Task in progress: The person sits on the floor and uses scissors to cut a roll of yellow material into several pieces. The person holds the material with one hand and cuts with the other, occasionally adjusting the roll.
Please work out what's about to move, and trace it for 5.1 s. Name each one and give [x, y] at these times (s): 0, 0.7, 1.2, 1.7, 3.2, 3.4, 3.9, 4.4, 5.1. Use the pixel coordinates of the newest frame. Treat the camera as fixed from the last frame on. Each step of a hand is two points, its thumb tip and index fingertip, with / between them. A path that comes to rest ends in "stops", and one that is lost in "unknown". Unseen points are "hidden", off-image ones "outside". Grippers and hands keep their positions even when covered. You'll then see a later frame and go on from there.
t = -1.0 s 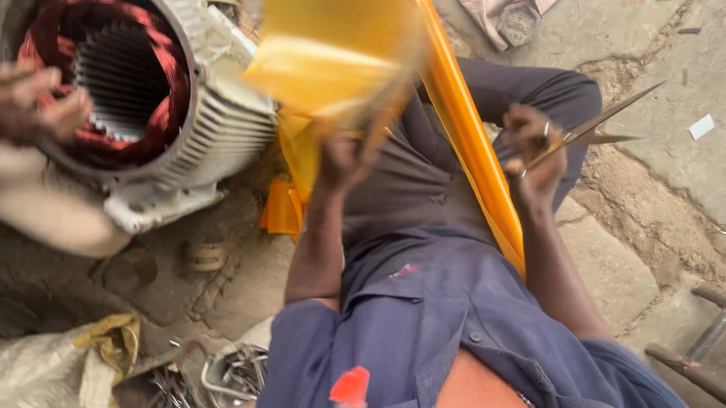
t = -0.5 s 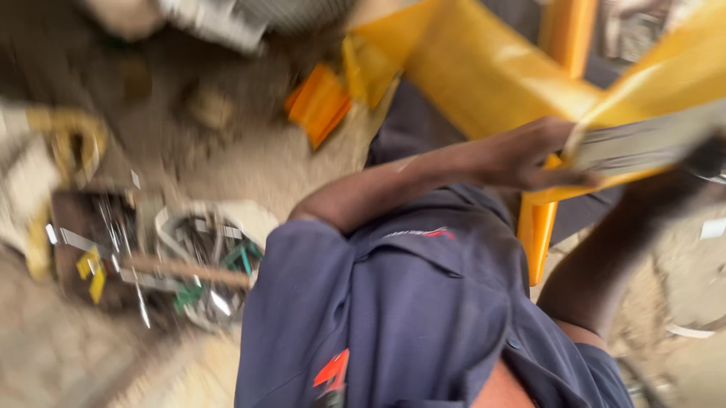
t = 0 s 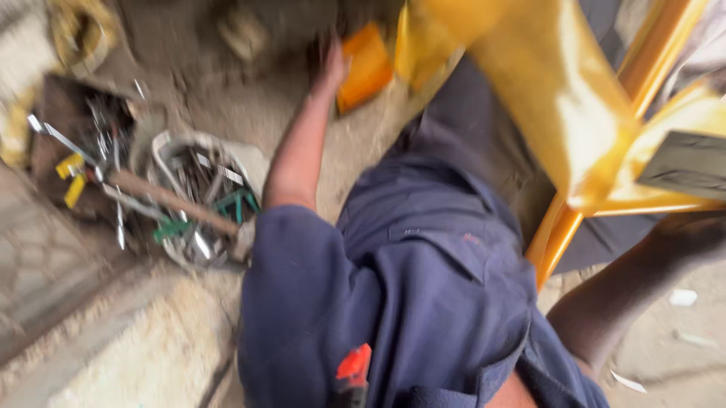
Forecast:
metal scissors: outside outside outside outside outside [671, 90] [573, 144] [436, 63] hidden
long strip of yellow film: [561, 130] [582, 86] [578, 90] [584, 84] [627, 218] [589, 193] [638, 189] [582, 223] [585, 209]
printed beige card template: [686, 164] [705, 135] [702, 136] [717, 131] [669, 155] [599, 117] [618, 129] [593, 145] [625, 139]
stack of cut yellow film pieces: [363, 66] outside outside outside outside hidden hidden hidden hidden
left hand: [363, 39]/[342, 7] outside unknown
right hand: outside outside outside outside outside [642, 111]/[666, 116] [571, 174]/[586, 182] [595, 172]/[634, 159] [614, 157]/[626, 145]

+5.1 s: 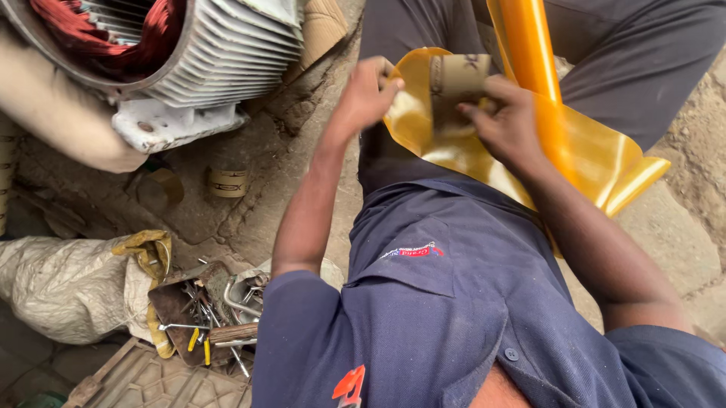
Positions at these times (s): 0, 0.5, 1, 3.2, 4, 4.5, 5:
long roll of yellow film: [531, 68] [531, 68] [531, 68] [548, 138] [583, 119] [616, 101] [616, 101]
long strip of yellow film: [499, 153] [490, 136] [548, 152] [525, 166] [555, 134] [555, 155] [551, 181]
printed beige card template: [459, 93] [534, 120] [482, 131] [511, 140] [521, 116] [493, 125] [473, 143]
left hand: [403, 84]/[399, 82] [453, 108]/[454, 121] [445, 105]/[444, 116] [488, 145]/[513, 116] [496, 132]/[512, 98] [469, 132]/[462, 71] [461, 177]/[456, 113]
right hand: [468, 109]/[464, 97] [544, 134]/[531, 137] [477, 144]/[513, 105] [541, 82]/[551, 89] unknown

